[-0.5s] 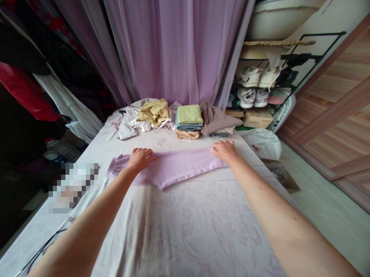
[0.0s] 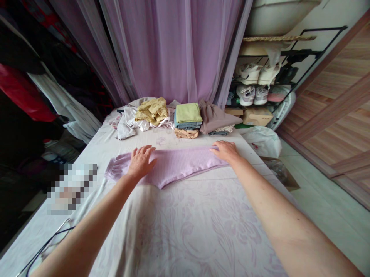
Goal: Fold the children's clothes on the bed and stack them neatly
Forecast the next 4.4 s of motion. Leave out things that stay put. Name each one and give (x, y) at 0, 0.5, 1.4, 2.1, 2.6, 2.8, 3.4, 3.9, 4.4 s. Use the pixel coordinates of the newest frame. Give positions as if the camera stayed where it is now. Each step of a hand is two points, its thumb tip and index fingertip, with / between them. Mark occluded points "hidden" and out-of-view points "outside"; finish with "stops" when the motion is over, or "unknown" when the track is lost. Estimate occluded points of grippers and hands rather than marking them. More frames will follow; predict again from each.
left hand: (157, 160)/(156, 154) (167, 182)/(166, 184) (188, 176)/(187, 174) (189, 174)/(188, 175) (170, 165)/(168, 154) (161, 164)/(158, 153) (122, 155)/(124, 152) (123, 161)/(121, 163) (125, 158)/(122, 158)

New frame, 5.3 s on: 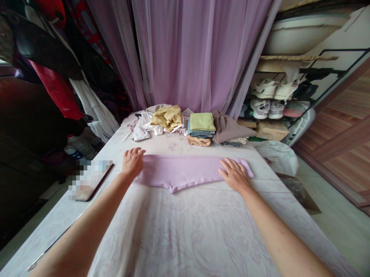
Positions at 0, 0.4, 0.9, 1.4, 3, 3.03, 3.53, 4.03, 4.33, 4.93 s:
left hand: (142, 159)/(147, 153) (178, 177)/(178, 166) (178, 176)/(177, 166) (178, 176)/(177, 166) (128, 162)/(123, 162) (128, 162)/(123, 162) (142, 159)/(141, 158) (146, 157)/(148, 152) (205, 178)/(207, 169) (225, 174)/(226, 168)
right hand: (221, 169)/(220, 161) (246, 166)/(244, 160) (238, 168)/(238, 165) (248, 164)/(241, 166) (246, 165)/(241, 164) (246, 165)/(241, 164) (245, 169)/(239, 166) (249, 162)/(243, 168) (243, 164)/(241, 166) (246, 162)/(245, 159)

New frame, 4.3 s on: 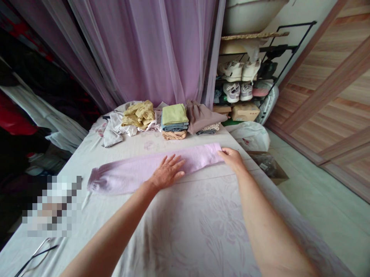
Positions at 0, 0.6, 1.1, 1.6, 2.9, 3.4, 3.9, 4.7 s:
lilac ribbed children's pants: (155, 168) (157, 168) (158, 169) (158, 169) (164, 168) (167, 166) (162, 167) (137, 172)
left hand: (181, 174)/(183, 163) (201, 165)/(202, 159) (208, 172)/(207, 160) (204, 178)/(205, 164) (138, 184)/(138, 173) (150, 196)/(156, 188) (145, 192)/(152, 189) (143, 188)/(149, 186)
right hand: (217, 152)/(217, 154) (220, 149)/(220, 146) (222, 147)/(219, 144) (213, 152)/(210, 147) (215, 157)/(223, 154) (216, 156)/(224, 151) (201, 154)/(206, 148) (155, 173)/(153, 170)

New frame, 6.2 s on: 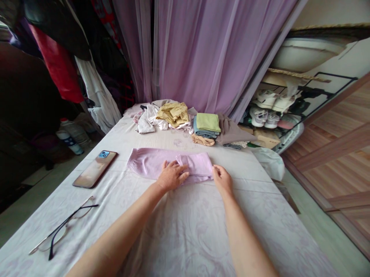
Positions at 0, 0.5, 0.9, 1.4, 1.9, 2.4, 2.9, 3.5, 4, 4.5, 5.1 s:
lilac ribbed children's pants: (168, 160) (169, 161) (169, 162) (169, 162) (169, 162) (169, 162) (169, 162) (169, 161) (168, 161) (187, 165) (187, 167)
left hand: (187, 174)/(188, 167) (189, 170)/(190, 163) (194, 162)/(194, 159) (187, 166)/(179, 153) (184, 167)/(179, 156) (187, 168)/(182, 157) (187, 168)/(184, 158) (184, 169)/(180, 155) (186, 169)/(181, 155) (163, 153)/(165, 146) (152, 152)/(150, 151)
right hand: (212, 168)/(212, 166) (214, 170)/(215, 164) (215, 174)/(216, 164) (214, 174)/(209, 166) (191, 173)/(187, 167) (192, 171)/(187, 167) (191, 171)/(185, 167) (187, 168)/(190, 165) (191, 166)/(191, 164) (248, 163)/(247, 165) (243, 166)/(242, 167)

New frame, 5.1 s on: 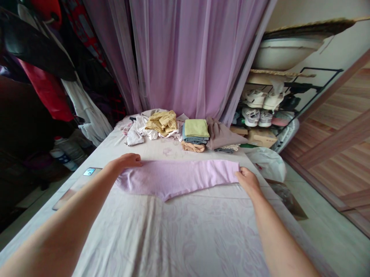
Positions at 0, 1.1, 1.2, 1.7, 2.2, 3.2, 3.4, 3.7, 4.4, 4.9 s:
lilac ribbed children's pants: (176, 177) (181, 171) (181, 170) (179, 171) (179, 171) (177, 170) stops
left hand: (139, 165)/(139, 164) (125, 171)/(131, 162) (124, 170)/(132, 161) (117, 174)/(126, 163) (136, 177)/(136, 174) (132, 174)/(133, 171) (131, 175)/(135, 171) (132, 175)/(136, 170) (142, 177)/(145, 171) (141, 178)/(145, 171)
right hand: (235, 171)/(234, 173) (242, 178)/(235, 177) (240, 179)/(236, 176) (240, 181)/(240, 176) (245, 180)/(239, 178) (241, 185)/(243, 190) (241, 186)/(243, 190) (239, 177)/(237, 177) (231, 173)/(233, 173) (234, 171)/(234, 170)

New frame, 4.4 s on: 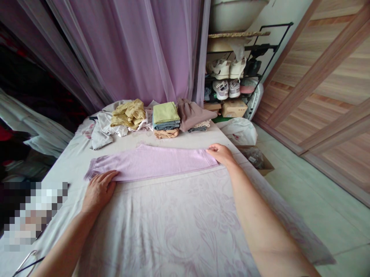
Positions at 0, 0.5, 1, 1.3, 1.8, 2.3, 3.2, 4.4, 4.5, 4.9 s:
left hand: (115, 181)/(119, 173) (115, 181)/(119, 173) (115, 181)/(118, 172) (115, 181)/(119, 173) (122, 182)/(123, 172) (122, 180)/(124, 169) (94, 170)/(92, 173) (127, 167)/(122, 160) (137, 164)/(132, 157) (163, 178)/(161, 164)
right hand: (206, 151)/(208, 150) (208, 148)/(208, 147) (210, 147)/(211, 140) (210, 148)/(212, 141) (206, 147)/(206, 138) (195, 159)/(194, 151) stops

